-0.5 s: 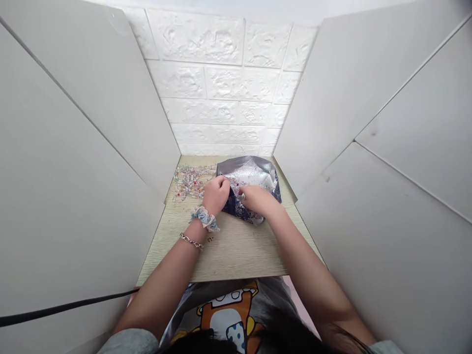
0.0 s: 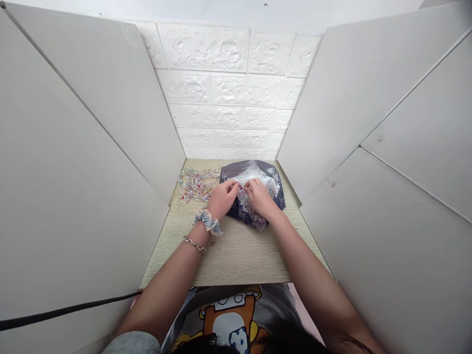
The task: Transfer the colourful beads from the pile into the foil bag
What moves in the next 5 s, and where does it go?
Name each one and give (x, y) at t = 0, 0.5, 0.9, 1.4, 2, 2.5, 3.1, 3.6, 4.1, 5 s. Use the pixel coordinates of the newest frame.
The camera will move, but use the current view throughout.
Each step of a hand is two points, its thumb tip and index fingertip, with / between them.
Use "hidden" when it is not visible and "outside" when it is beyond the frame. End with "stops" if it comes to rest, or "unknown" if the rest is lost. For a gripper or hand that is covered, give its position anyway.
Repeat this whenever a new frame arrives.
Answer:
left hand: (239, 185)/(242, 190) (241, 189)/(245, 195) (243, 190)/(247, 195) (243, 188)/(248, 190) (243, 187)/(248, 190) (243, 187)/(247, 191) (243, 185)/(242, 197) (242, 185)/(242, 196) (243, 185)/(245, 193) (244, 187)/(239, 201)

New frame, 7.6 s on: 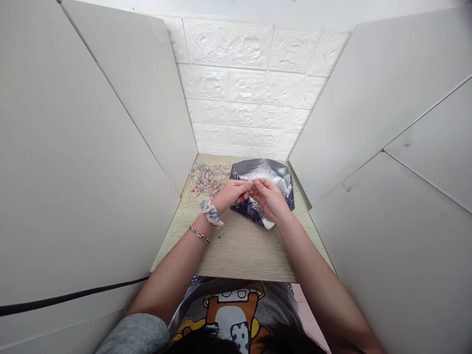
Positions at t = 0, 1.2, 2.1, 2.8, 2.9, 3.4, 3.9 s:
left hand: (255, 182)/(247, 197) (253, 181)/(248, 195) (249, 177)/(250, 182) (252, 181)/(250, 187) (253, 182)/(251, 188) (254, 184)/(254, 189) (255, 184)/(255, 189)
right hand: (256, 182)/(256, 183) (253, 185)/(249, 186) (260, 189)/(256, 190) (257, 194)/(254, 198) (256, 191)/(253, 193) (256, 182)/(255, 183) (259, 183)/(257, 182)

